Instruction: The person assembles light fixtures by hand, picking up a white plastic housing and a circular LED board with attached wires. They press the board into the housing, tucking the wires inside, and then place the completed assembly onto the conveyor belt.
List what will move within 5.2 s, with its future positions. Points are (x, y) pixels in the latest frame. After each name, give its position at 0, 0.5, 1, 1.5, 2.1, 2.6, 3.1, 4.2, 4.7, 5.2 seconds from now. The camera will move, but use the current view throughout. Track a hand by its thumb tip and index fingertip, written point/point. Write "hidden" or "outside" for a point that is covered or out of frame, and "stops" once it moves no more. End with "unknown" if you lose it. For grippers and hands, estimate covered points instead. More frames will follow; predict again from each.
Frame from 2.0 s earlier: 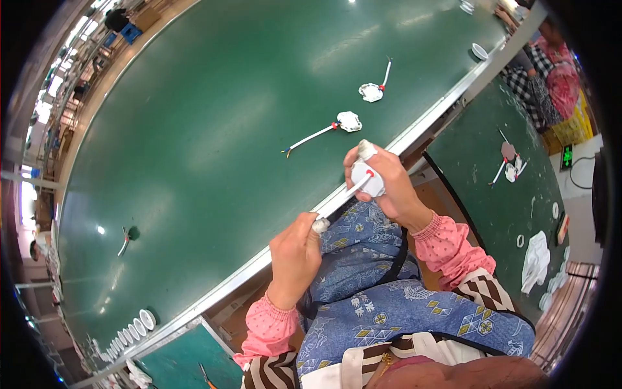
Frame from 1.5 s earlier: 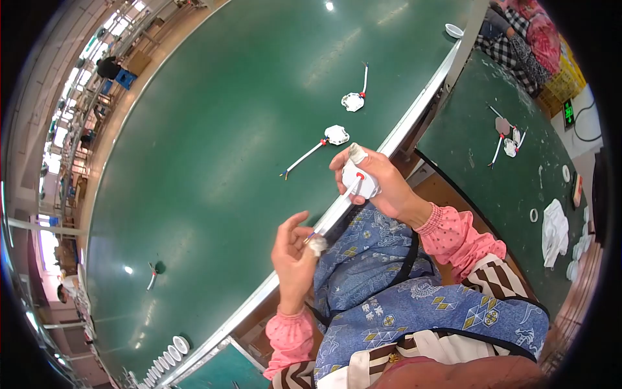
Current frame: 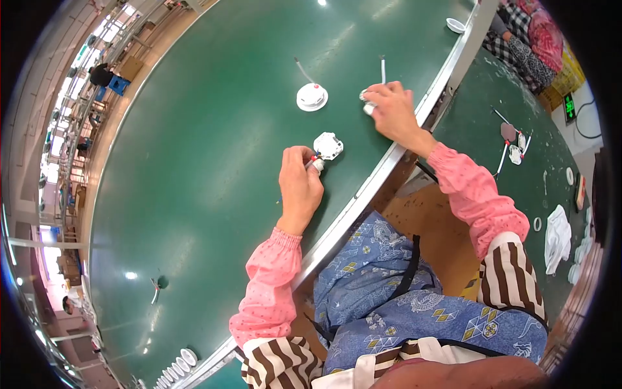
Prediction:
LED board with white cable: (328, 146) (338, 213) (338, 233) (352, 225) (331, 191) (334, 232) (342, 236) (432, 189) (449, 176) (381, 179)
LED board with white cable: (369, 98) (384, 91) stops
white round plastic housing: (189, 357) (189, 357) (189, 357) (189, 357) (189, 357) (189, 357) (221, 316) (383, 122) stops
white round plastic housing: (183, 365) (183, 365) (183, 365) (183, 365) (183, 365) (183, 365) (216, 331) (374, 150) stops
white round plastic housing: (178, 370) (178, 370) (178, 370) (178, 370) (178, 370) (178, 370) hidden (348, 176) (370, 149) (370, 149)
left hand: (314, 166)/(311, 155) (322, 239)/(335, 242) (327, 257)/(335, 259) (319, 279)/(327, 268) (185, 358)/(179, 358) (182, 351)/(178, 349) (201, 316)/(194, 308) (367, 183)/(340, 142) (326, 204)/(308, 179) (183, 364)/(178, 377)
right hand: (379, 108)/(366, 98) (331, 219)/(327, 215) (331, 239)/(326, 239) (349, 237)/(337, 234) (326, 208)/(314, 202) (329, 244)/(324, 243) (340, 247)/(331, 242) (439, 187)/(431, 181) (451, 184)/(437, 173) (376, 190)/(362, 186)

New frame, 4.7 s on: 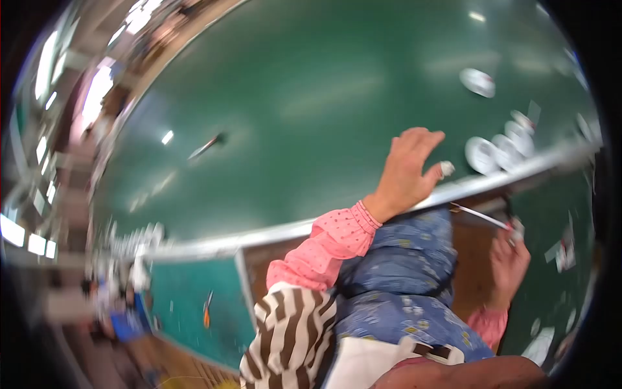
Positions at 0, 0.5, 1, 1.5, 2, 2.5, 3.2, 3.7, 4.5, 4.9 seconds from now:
LED board with white cable: (515, 231) (470, 189) (471, 192) (429, 194) (446, 195) (445, 194) (443, 184) (417, 200) (411, 210) (416, 217)
white round plastic housing: (156, 233) (157, 232) (163, 221) (309, 191) (343, 181) (350, 180) (354, 179) (360, 184) (395, 201) (414, 208)
left hand: (434, 168)/(438, 135) (166, 230)/(152, 240) (166, 217)/(157, 227) (307, 212)/(304, 170) (349, 201)/(327, 161) (346, 206)/(350, 190) (343, 215)/(315, 176) (357, 204)/(349, 166) (393, 224)/(391, 170) (404, 231)/(410, 179)
right hand: (516, 237)/(512, 220) (473, 190)/(463, 179) (478, 190)/(467, 185) (434, 193)/(423, 182) (454, 190)/(445, 185) (447, 198)/(440, 186) (445, 188)/(441, 177) (414, 198)/(417, 196) (421, 210)/(417, 203) (423, 221)/(421, 214)

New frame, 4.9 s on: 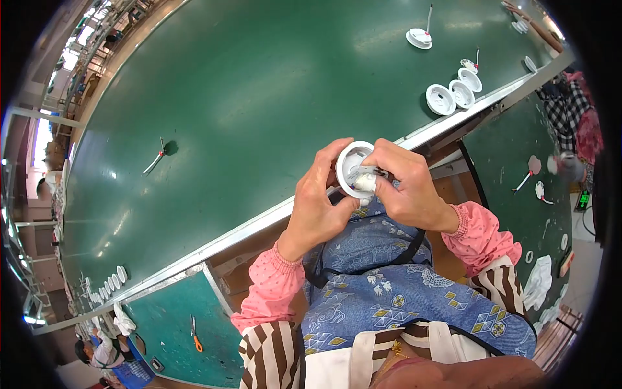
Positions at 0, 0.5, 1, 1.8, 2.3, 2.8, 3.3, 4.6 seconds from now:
LED board with white cable: (365, 177) (367, 178) (370, 177) (383, 207) (374, 192) (371, 183) (371, 184) hidden
white round plastic housing: (361, 169) (366, 171) (366, 171) (373, 209) (360, 191) (366, 185) (366, 185) (364, 193)
left hand: (358, 196)/(349, 142) (371, 198)/(349, 143) (365, 194)/(362, 182) (356, 219)/(368, 222) (355, 207)/(364, 214) (366, 207)/(377, 211) (365, 214)/(370, 211) (365, 223)/(370, 214)
right hand: (374, 179)/(370, 172) (380, 184)/(377, 173) (386, 182)/(380, 173) (376, 225)/(355, 201) (358, 202)/(338, 173) (353, 187)/(349, 181) (352, 188)/(348, 180) (354, 186)/(351, 187)

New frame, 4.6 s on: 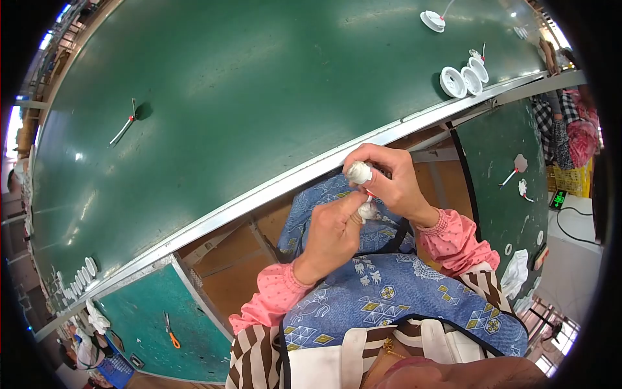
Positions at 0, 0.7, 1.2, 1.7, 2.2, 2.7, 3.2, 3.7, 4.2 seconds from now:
LED board with white cable: hidden hidden (366, 180) (354, 179) (354, 180) (355, 184) (362, 178) (365, 187) (359, 168)
white round plastic housing: (367, 180) (367, 179) (362, 181) (353, 176) (354, 181) (356, 183) (362, 177) (366, 186) (360, 168)
left hand: (362, 212)/(369, 203) (356, 204)/(364, 205) (330, 208)/(328, 161) (352, 204)/(328, 155) (345, 185)/(335, 157) (346, 191)/(339, 165) (348, 181)/(347, 148) (348, 191)/(346, 159) (344, 177)/(343, 138)
right hand: (355, 171)/(350, 172) (354, 173)/(351, 169) (361, 206)/(345, 152) (389, 189)/(383, 161) (381, 175)/(378, 161) (371, 175)/(362, 158) (372, 165)/(370, 155) (378, 174)/(376, 161) (372, 160)/(367, 148)

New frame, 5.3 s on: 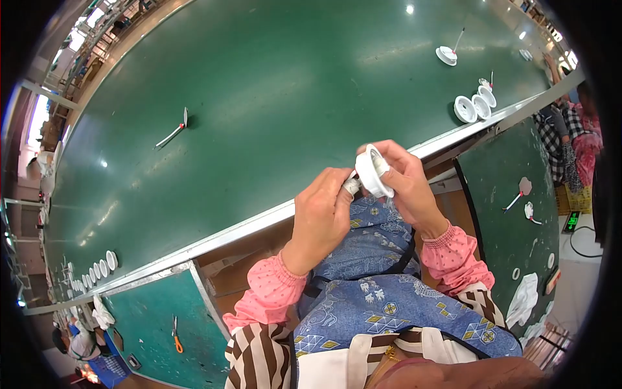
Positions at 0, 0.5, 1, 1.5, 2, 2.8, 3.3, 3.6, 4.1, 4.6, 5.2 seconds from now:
white round plastic housing: (373, 172) (371, 185) (370, 181) (378, 171) (362, 204) (369, 184) (417, 125) (434, 97) (440, 93) stops
LED board with white cable: (186, 117) (186, 117) (186, 117) (186, 117) (186, 117) (186, 117) (186, 117) (186, 117) (186, 117) (230, 93) (450, 186)
left hand: (347, 184)/(352, 174) (344, 192)/(354, 182) (351, 202)/(361, 196) (318, 197)/(313, 157) (319, 140)/(339, 158) (355, 156)/(351, 128) (412, 89)/(415, 93) (436, 75)/(435, 69) (237, 123)/(239, 108) (210, 122)/(215, 120) (329, 194)/(330, 186)
right hand: (376, 166)/(362, 154) (366, 170)/(358, 167) (369, 164)/(358, 164) (382, 134)/(363, 159) (361, 165)/(349, 194) (371, 145)/(353, 179) (446, 172)/(425, 168) (475, 196)/(464, 190) (459, 181)/(453, 176) (392, 163)/(386, 161) (366, 173)/(354, 168)

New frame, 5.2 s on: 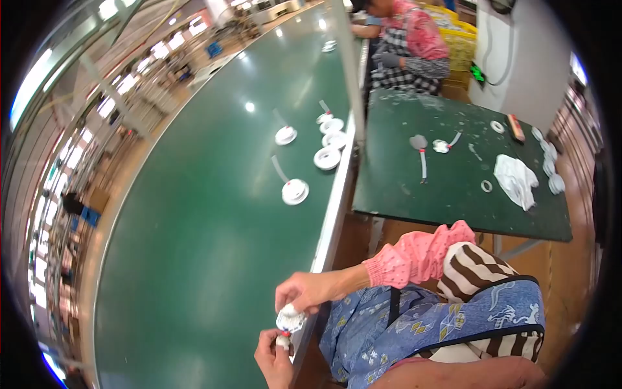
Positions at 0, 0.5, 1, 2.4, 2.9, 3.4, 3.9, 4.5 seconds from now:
LED board with white cable: (290, 318) (310, 305) (316, 302) (310, 313) (312, 323) (316, 322) stops
left hand: (286, 339)/(285, 333) (308, 317)/(318, 324) (312, 311)/(321, 311) (305, 350)/(289, 336) (314, 340)/(308, 331) (319, 336)/(315, 328) (315, 338)/(311, 326) (317, 332)/(325, 330)
right hand: (287, 314)/(283, 314) (306, 305)/(300, 304) (308, 296)/(304, 297) (303, 309)/(300, 309) (305, 320)/(302, 320) (308, 320)/(306, 319) (308, 317)/(302, 317) (312, 313)/(309, 316)

